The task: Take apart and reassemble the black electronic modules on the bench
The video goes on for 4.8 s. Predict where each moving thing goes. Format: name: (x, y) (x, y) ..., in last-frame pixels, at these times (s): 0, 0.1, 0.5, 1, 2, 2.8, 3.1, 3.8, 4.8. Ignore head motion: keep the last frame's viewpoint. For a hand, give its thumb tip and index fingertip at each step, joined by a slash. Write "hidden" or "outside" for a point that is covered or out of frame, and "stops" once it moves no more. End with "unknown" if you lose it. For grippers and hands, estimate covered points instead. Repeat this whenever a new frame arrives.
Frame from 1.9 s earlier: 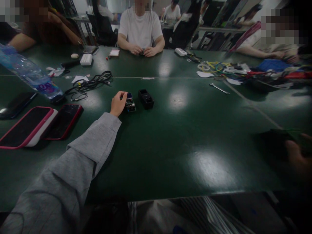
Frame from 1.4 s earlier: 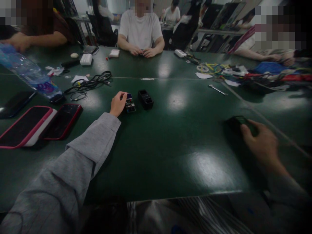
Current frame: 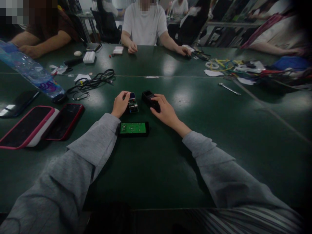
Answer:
circuit board with small display: (133, 103) (133, 103) (133, 103) (133, 103) (133, 103) (133, 103) (135, 102) (144, 103) (148, 102)
black plastic module case: (150, 99) (149, 99) (149, 100) (155, 99) (156, 99) (244, 134) (307, 158) stops
left hand: (129, 93)/(130, 95) (129, 93)/(130, 95) (128, 93)/(130, 95) (128, 93)/(130, 95) (128, 93)/(130, 95) (129, 93)/(130, 95) (129, 93)/(132, 94) (135, 98)/(138, 95) (135, 97)/(137, 96)
right hand: (152, 109)/(151, 100) (152, 109)/(151, 100) (152, 109)/(151, 99) (155, 103)/(158, 94) (163, 96)/(162, 94) unknown

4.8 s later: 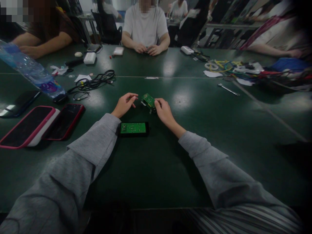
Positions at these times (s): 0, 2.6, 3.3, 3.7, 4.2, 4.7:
circuit board with small display: (149, 102) (234, 112) (139, 107) (139, 107) (142, 105) (142, 106)
black plastic module case: (297, 155) (234, 118) (139, 109) (140, 109) (143, 107) (142, 107)
right hand: (155, 99)/(153, 101) (218, 113)/(222, 107) (139, 115)/(140, 102) (139, 115)/(140, 105) (144, 113)/(144, 101) (145, 113)/(143, 101)

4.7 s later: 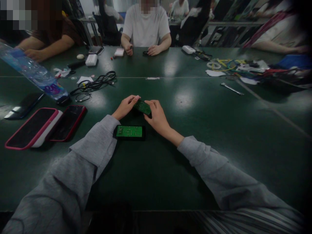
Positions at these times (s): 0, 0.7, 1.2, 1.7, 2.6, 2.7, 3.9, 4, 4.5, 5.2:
circuit board with small display: (143, 107) (144, 106) hidden hidden hidden hidden (148, 102) stops
black plastic module case: (142, 109) (144, 108) (144, 106) (155, 99) (149, 102) (149, 101) (161, 94) (159, 95) (158, 99) (158, 95)
right hand: (147, 114)/(144, 102) (146, 110)/(147, 102) (147, 112)/(145, 104) (157, 106)/(153, 100) (150, 110)/(150, 97) (150, 110)/(150, 97) (160, 102)/(163, 89) (159, 103)/(162, 90) (158, 106)/(160, 94) (150, 106)/(150, 104)

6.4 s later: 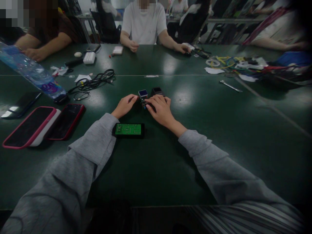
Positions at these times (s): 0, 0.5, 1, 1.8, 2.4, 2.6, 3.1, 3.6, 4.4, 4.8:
black plastic module case: (129, 131) (129, 131) (129, 131) (129, 131) (129, 131) (129, 131) (129, 131) (131, 132) (144, 115) (146, 115)
left hand: (137, 97)/(138, 99) (137, 97)/(138, 100) (137, 97)/(138, 99) (137, 99)/(139, 99) (137, 100)/(139, 99) (136, 100)/(139, 99) (137, 101)/(139, 99) (137, 100)/(139, 99) (133, 95)/(137, 96) (138, 106)/(145, 106)
right hand: (148, 105)/(146, 101) (148, 105)/(146, 101) (148, 105)/(146, 101) (148, 105)/(146, 101) (148, 105)/(146, 101) (148, 105)/(145, 101) (148, 106)/(144, 103) (134, 140)/(129, 124) (145, 117)/(145, 111) (153, 109)/(146, 113)

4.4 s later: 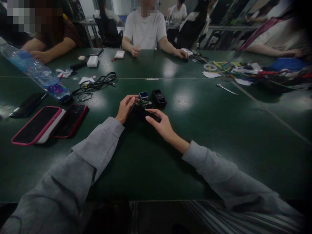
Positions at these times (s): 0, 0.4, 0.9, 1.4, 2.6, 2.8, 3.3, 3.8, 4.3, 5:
circuit board with small display: hidden hidden hidden hidden (138, 112) (140, 114) (140, 114) (136, 113) (130, 103) (130, 101)
black plastic module case: (145, 115) (147, 115) (140, 114) (140, 117) (141, 110) (160, 96) (177, 98) stops
left hand: (135, 96)/(139, 97) (140, 106)/(146, 106) (138, 104)/(149, 109) unknown
right hand: (146, 117)/(146, 111) (154, 110)/(147, 113) (151, 113)/(147, 114) (140, 127)/(139, 111) (145, 124)/(144, 110) (159, 111)/(162, 95) (178, 101)/(182, 92) (176, 101)/(180, 93) stops

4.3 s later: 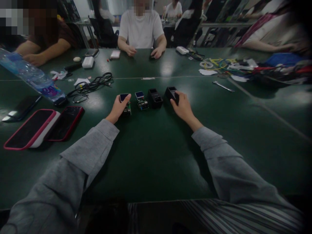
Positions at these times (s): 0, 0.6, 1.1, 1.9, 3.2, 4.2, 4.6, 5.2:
black plastic module case: (172, 96) (172, 96) (172, 96) (172, 97) (178, 96) stops
right hand: (171, 101)/(176, 91) (172, 101)/(175, 92) (172, 101)/(175, 92) (172, 101)/(175, 92) (181, 94)/(184, 87) (167, 100)/(166, 96) (160, 106)/(162, 97) (169, 98)/(167, 98)

